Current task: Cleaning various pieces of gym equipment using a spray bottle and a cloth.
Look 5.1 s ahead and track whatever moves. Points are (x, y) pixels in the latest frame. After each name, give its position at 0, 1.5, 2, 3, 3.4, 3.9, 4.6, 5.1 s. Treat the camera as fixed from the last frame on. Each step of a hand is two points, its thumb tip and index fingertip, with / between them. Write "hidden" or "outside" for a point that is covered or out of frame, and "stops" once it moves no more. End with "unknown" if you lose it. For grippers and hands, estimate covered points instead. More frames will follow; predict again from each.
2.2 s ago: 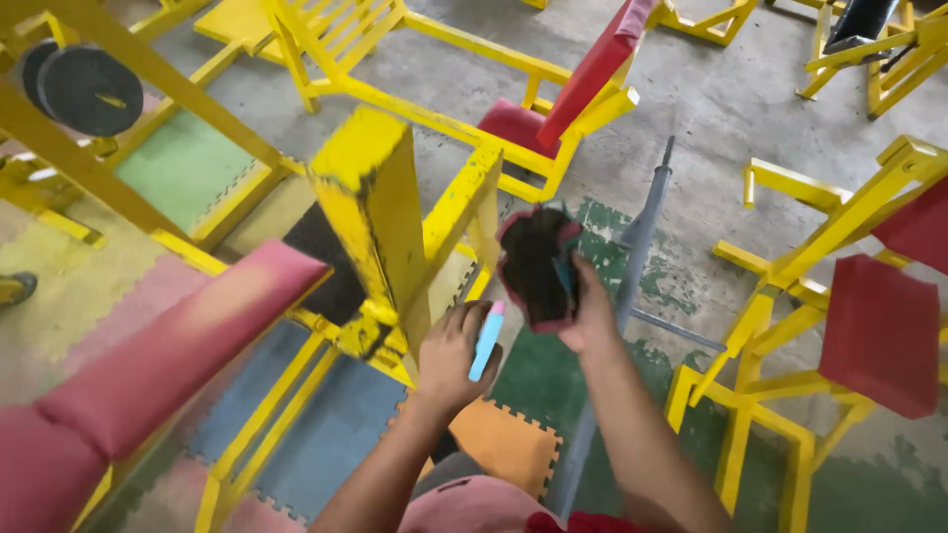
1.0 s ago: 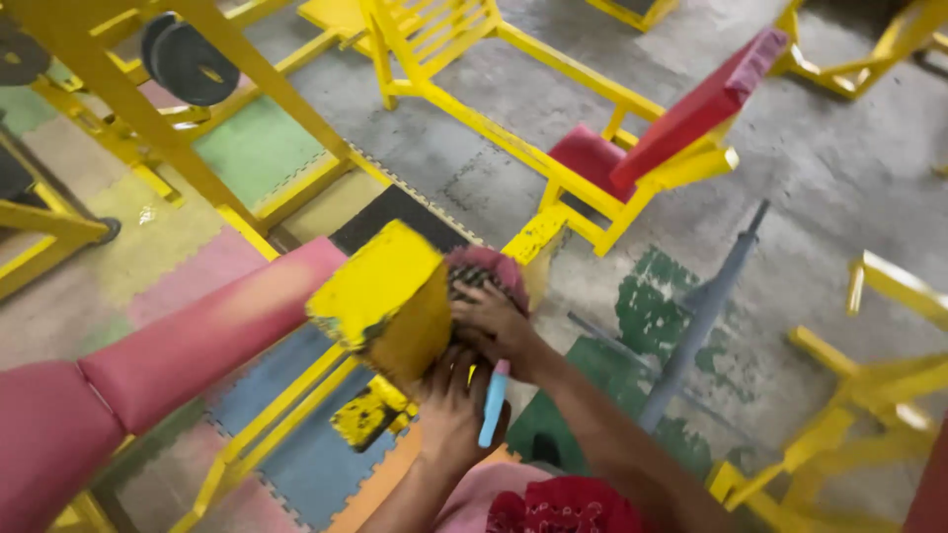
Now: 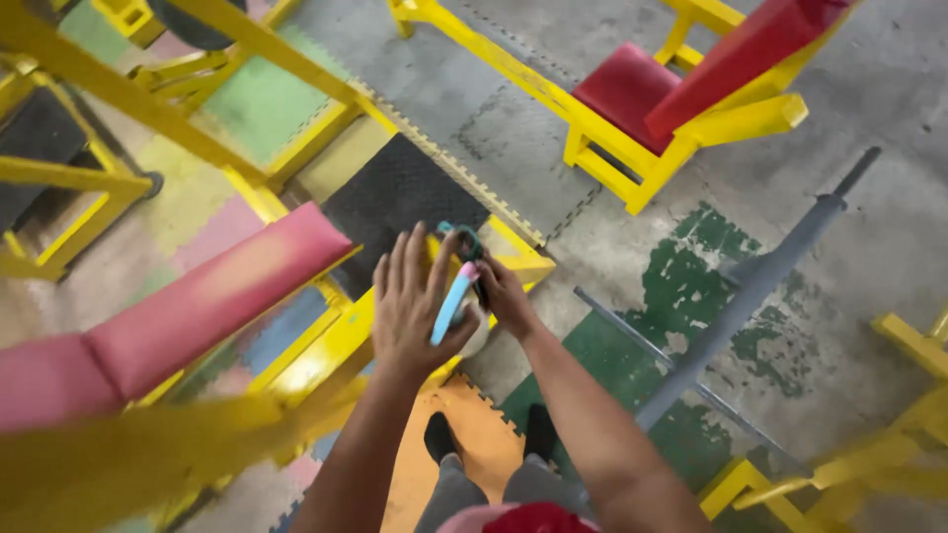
white spray bottle with blue and pink nozzle: (456, 308) (461, 286) (461, 288) (488, 368) (502, 344) (533, 326) (553, 296) (547, 301)
dark cloth with pink and teal edges: (465, 252) (491, 257) (502, 260) (532, 334) (531, 311) (443, 255) (507, 269) (515, 258)
left hand: (467, 306)/(448, 235) (466, 279)/(460, 227) (462, 283)/(457, 229) (495, 380)/(496, 348) (507, 358)/(504, 326) (540, 320)/(525, 297) (565, 299)/(551, 275) (556, 304)/(539, 281)
right hand: (482, 261)/(471, 255) (458, 297)/(457, 268) (500, 256)/(491, 258) (563, 327)/(530, 323) (552, 294)/(525, 308) (468, 243)/(450, 252) (514, 265)/(514, 271) (525, 271)/(518, 260)

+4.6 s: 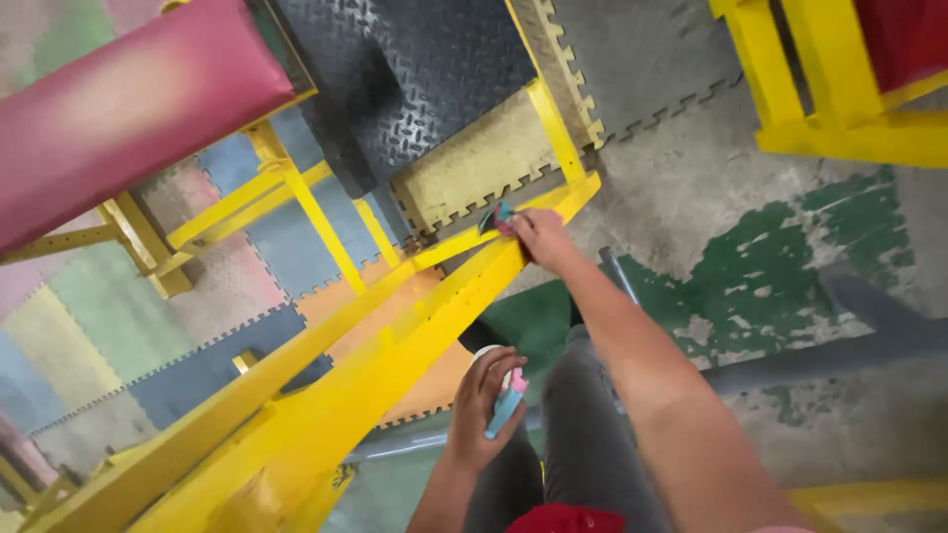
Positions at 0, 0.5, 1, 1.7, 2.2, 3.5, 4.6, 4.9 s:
white spray bottle with blue and pink nozzle: (504, 400) (506, 369) (509, 354) (432, 442) (475, 510) outside outside outside
dark cloth with pink and teal edges: (504, 222) (505, 246) (575, 210) (410, 370) (519, 454) outside outside outside
left hand: (521, 406)/(519, 362) (519, 372)/(511, 330) (521, 367)/(519, 326) (447, 438)/(448, 410) (479, 522)/(498, 486) outside outside outside
right hand: (513, 222)/(514, 224) (507, 280)/(507, 249) (574, 205)/(568, 199) (464, 342)/(438, 331) (547, 472)/(522, 465) outside outside outside

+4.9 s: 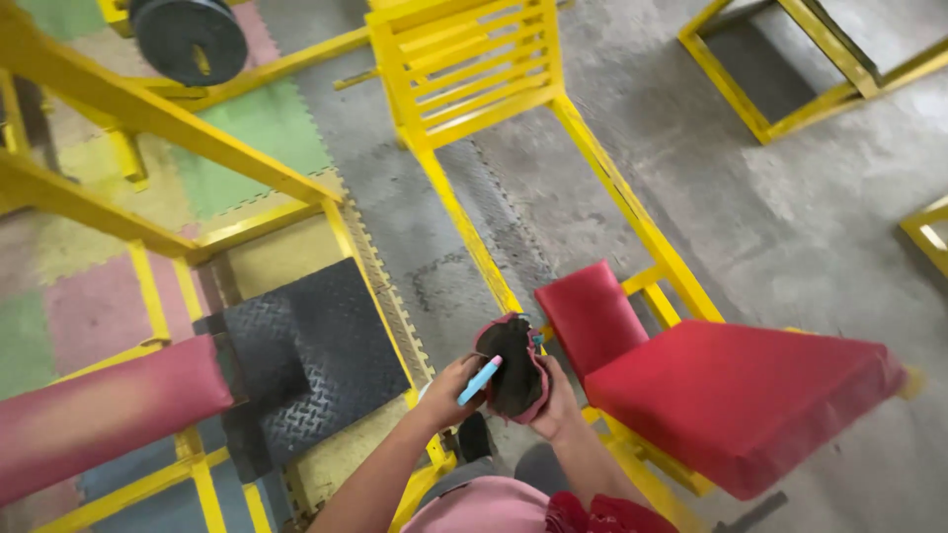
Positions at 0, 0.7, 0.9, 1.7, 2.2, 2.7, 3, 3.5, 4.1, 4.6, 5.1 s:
white spray bottle with blue and pink nozzle: (477, 382) (390, 349) (386, 309) (335, 160) (131, 65) (8, 28) (22, 60) outside outside outside outside
dark cloth with pink and teal edges: (512, 367) (419, 316) (409, 278) (360, 115) outside outside outside outside outside outside outside
left hand: (483, 396)/(489, 362) (404, 355)/(391, 324) (398, 317)/(385, 289) (347, 160)/(333, 143) (140, 66)/(91, 31) (28, 37)/outside (40, 61)/outside outside outside outside outside
right hand: (540, 354)/(506, 349) (436, 295)/(407, 309) (425, 254)/(398, 271) (373, 84)/(351, 109) outside outside outside outside outside outside outside

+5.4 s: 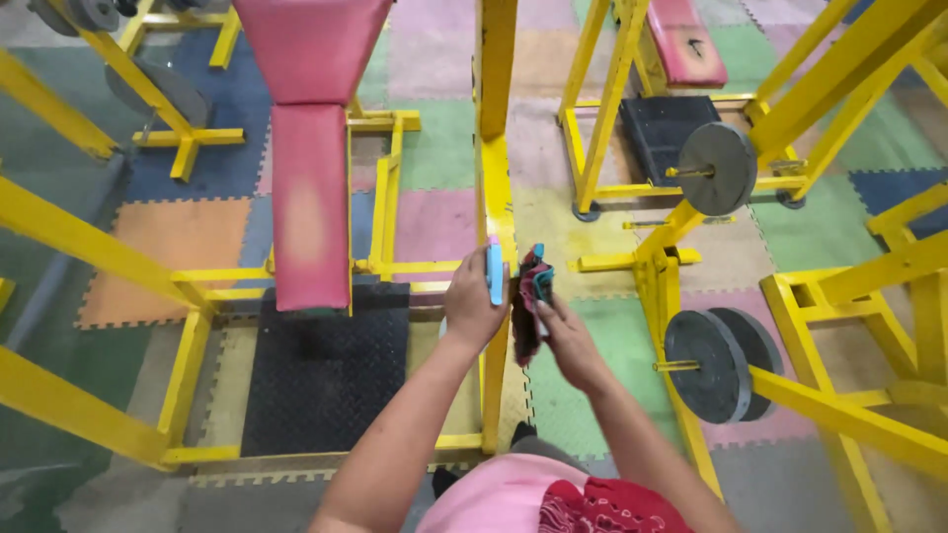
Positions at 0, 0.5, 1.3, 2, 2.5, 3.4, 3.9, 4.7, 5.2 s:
white spray bottle with blue and pink nozzle: (493, 277) (496, 273) (497, 290) (516, 313) (589, 279) (539, 202) (531, 202) stops
dark cloth with pink and teal edges: (530, 301) (486, 217) (479, 167) (532, 247) (555, 245) (510, 165) (527, 9) (469, 37) (512, 111)
left hand: (505, 268)/(487, 243) (510, 266)/(490, 243) (509, 270)/(485, 262) (521, 295)/(495, 283) (594, 266)/(575, 252) (548, 191)/(527, 176) (544, 196)/(521, 174) (541, 189)/(523, 180) (541, 198)/(521, 177)
right hand: (544, 304)/(531, 291) (513, 240)/(503, 217) (471, 192)/(469, 182) (549, 251)/(533, 246) (565, 226)/(554, 234) (521, 182)/(504, 155) (534, 69)/outside (471, 95)/(462, 70) (530, 141)/(505, 137)

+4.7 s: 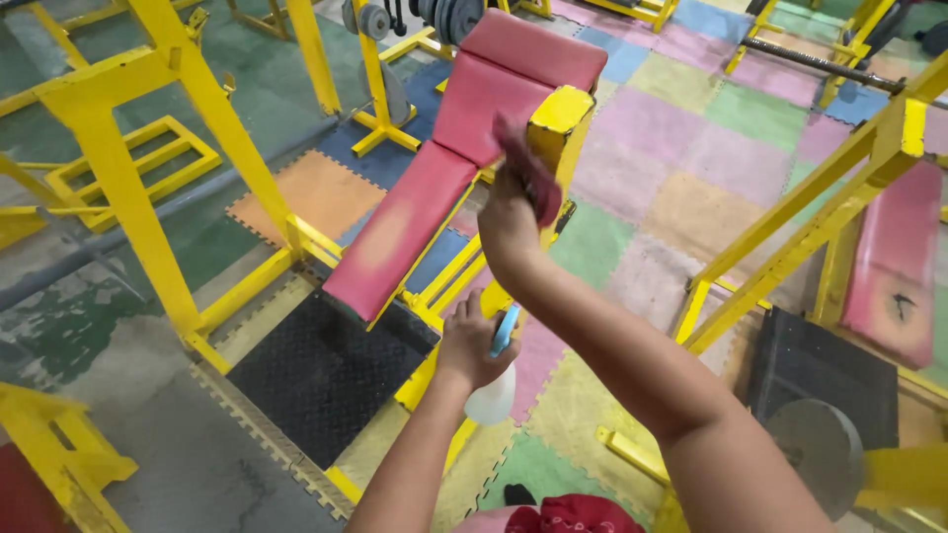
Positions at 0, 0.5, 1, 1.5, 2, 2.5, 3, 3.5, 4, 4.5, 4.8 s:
white spray bottle with blue and pink nozzle: (499, 348) (496, 348) (498, 351) (502, 352) (507, 342) (523, 378) (518, 407) (514, 410) (512, 433) (515, 436) (530, 439)
dark cloth with pink and teal edges: (529, 170) (530, 253) (593, 231) (589, 168) (533, 289) (524, 298) (510, 341) (501, 384) (515, 335) (541, 355) (551, 395)
left hand: (512, 339)/(507, 319) (512, 347)/(508, 316) (515, 348)/(510, 314) (515, 346)/(512, 310) (519, 345)/(502, 322) (532, 377)/(525, 339) (524, 405)/(523, 382) (520, 417)/(521, 395) (518, 437)/(521, 413) (526, 437)/(530, 411) (539, 443)/(541, 422)
right hand: (501, 218)/(509, 193) (533, 289)/(507, 271) (611, 219)/(599, 222) (604, 151)/(577, 161) (530, 309)/(523, 298) (527, 304)/(513, 306) (513, 340)/(512, 334) (502, 380)/(497, 380) (516, 327)/(506, 328) (559, 342)/(542, 341) (567, 405)/(551, 398)

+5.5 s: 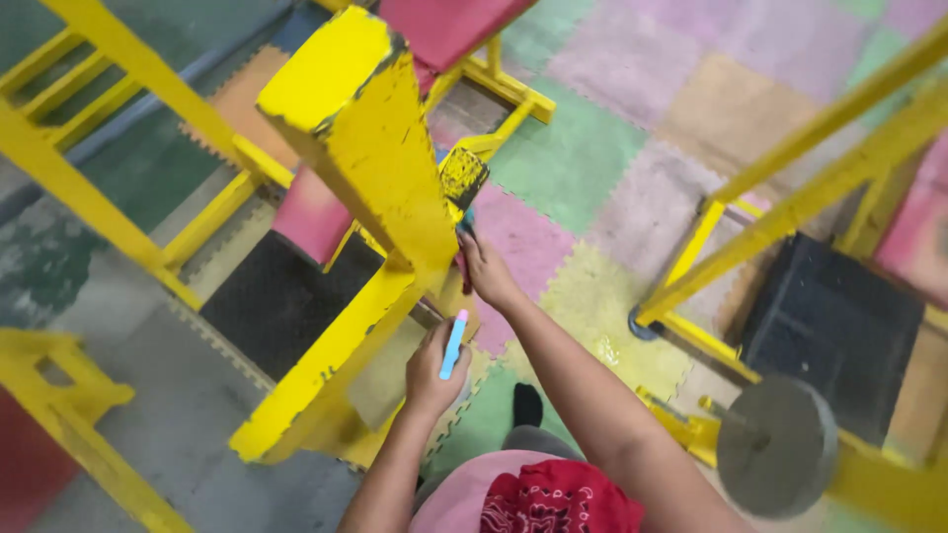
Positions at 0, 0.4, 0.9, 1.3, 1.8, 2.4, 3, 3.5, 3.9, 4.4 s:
white spray bottle with blue and pink nozzle: (453, 346) (472, 336) (418, 333) (407, 334) (395, 334) (343, 412) (344, 413) (361, 438) outside outside
dark cloth with pink and teal edges: (465, 249) (513, 248) (468, 179) (469, 154) (494, 155) (461, 269) (386, 297) (331, 352) (283, 443) (333, 403)
left hand: (466, 348)/(457, 319) (483, 332)/(473, 304) (431, 325)/(420, 292) (425, 328)/(422, 299) (414, 329)/(414, 304) (355, 402)/(357, 369) (357, 412)/(349, 373) (374, 443)/(353, 406) outside/(292, 522) outside
right hand: (466, 239)/(460, 240) (530, 243)/(518, 233) (466, 190)/(449, 170) (458, 178)/(461, 164) (507, 145)/(485, 142) (460, 277)/(442, 271) (390, 332)/(389, 308) (371, 379)/(318, 355) (341, 442)/(275, 471) (359, 399)/(323, 414)

